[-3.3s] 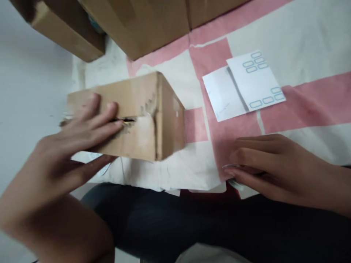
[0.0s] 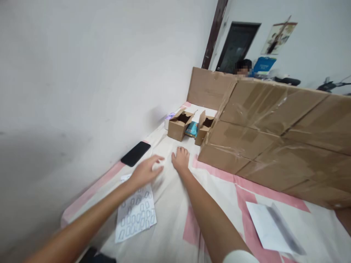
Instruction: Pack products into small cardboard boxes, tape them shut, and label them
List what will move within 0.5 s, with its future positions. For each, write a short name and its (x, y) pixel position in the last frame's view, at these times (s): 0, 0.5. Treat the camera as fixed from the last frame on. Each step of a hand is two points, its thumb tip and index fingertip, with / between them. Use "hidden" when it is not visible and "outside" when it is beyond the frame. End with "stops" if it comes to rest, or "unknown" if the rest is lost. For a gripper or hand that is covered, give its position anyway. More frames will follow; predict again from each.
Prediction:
left hand: (164, 166)/(167, 159) (170, 120)/(168, 122)
right hand: (174, 153)/(176, 148) (176, 144)/(188, 137)

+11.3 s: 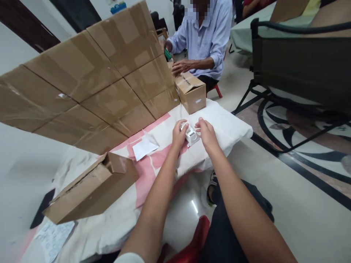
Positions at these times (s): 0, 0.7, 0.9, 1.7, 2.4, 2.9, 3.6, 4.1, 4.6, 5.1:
strip of clear tape: hidden hidden hidden (201, 145) (199, 145) (204, 150) (199, 148) (199, 149) (163, 166) (85, 186)
left hand: (187, 122)/(188, 122) (190, 126)/(184, 117) (199, 140)/(184, 117) (200, 141)/(185, 116) (200, 138)/(203, 108) (208, 165)/(203, 144) (184, 155)/(186, 139) (194, 152)/(194, 138) (161, 166)/(167, 168) (70, 190)/(75, 185)
right hand: (201, 117)/(196, 125) (194, 114)/(191, 125) (194, 115)/(192, 124) (204, 147)/(211, 147) (205, 147)/(203, 151) (208, 150)/(206, 154) (206, 152)/(205, 155) (203, 153)/(203, 157) (161, 162)/(165, 166) (98, 186)/(98, 182)

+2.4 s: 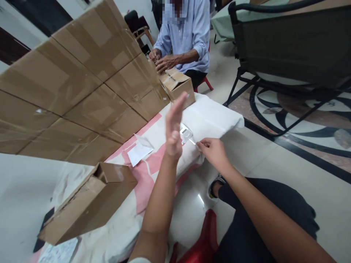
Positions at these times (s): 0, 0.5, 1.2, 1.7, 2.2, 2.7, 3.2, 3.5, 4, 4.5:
long brown cardboard box: (89, 202) (89, 202) (89, 202) (89, 202) (89, 202) (89, 202) (89, 202) (87, 200) (89, 198) (42, 227)
strip of clear tape: (192, 142) (198, 146) (193, 145) (192, 147) (156, 170) (78, 202) outside (6, 240) (45, 226) (59, 215)
left hand: (187, 136)/(185, 105) (201, 162)/(194, 141) (179, 155)/(178, 138) (187, 150)/(186, 136) (153, 169)/(162, 170) (61, 210)/(67, 203) outside outside/(7, 227) (34, 221)/(35, 213) (51, 207)/(50, 201)
right hand: (199, 143)/(198, 147) (202, 146)/(201, 150) (200, 148)/(200, 151) (198, 149)/(197, 153) (153, 165)/(158, 169) (91, 200)/(92, 196) (111, 173)/(113, 163) (109, 188)/(113, 169) (110, 191)/(117, 172) (74, 189)/(73, 173)

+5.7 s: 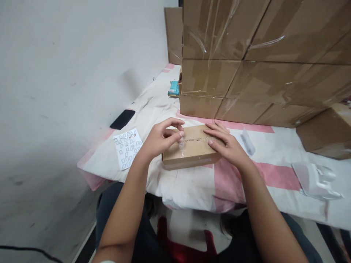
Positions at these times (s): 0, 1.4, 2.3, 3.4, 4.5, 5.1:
long brown cardboard box: (191, 146) (193, 147) (192, 146) (193, 145) (200, 142) (199, 142)
left hand: (185, 134)/(184, 125) (184, 139)/(182, 124) (181, 134)/(179, 122) (170, 122)/(175, 127) (128, 149)/(130, 144) (130, 141)/(130, 142)

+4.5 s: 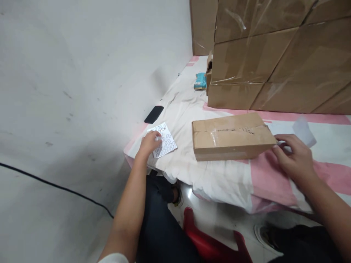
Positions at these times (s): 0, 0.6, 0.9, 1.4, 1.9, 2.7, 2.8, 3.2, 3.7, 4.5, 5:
long brown cardboard box: (232, 136) (232, 136) (232, 136) (232, 136) (230, 137) (230, 137) (226, 136) (216, 136) (217, 136) (224, 134) hidden
small white label sticker: hidden hidden hidden (160, 126) (251, 180) (289, 160) (284, 153) (249, 159) (248, 149) hidden hidden
left hand: (160, 141)/(161, 137) (161, 134)/(161, 135) (157, 131)/(158, 130) (161, 125)/(162, 125) (239, 182)/(242, 190) (229, 161)/(238, 152) (210, 139)/(213, 134) (197, 127)/(202, 129) (201, 130)/(202, 133) unknown
right hand: (271, 146)/(271, 141) (270, 146)/(269, 141) (269, 147)/(268, 141) (272, 145)/(271, 142) (248, 181)/(244, 180) (291, 161)/(286, 164) (288, 155)/(284, 158) (251, 160)/(250, 160) (246, 148)/(266, 148) (240, 172)/(276, 130) unknown

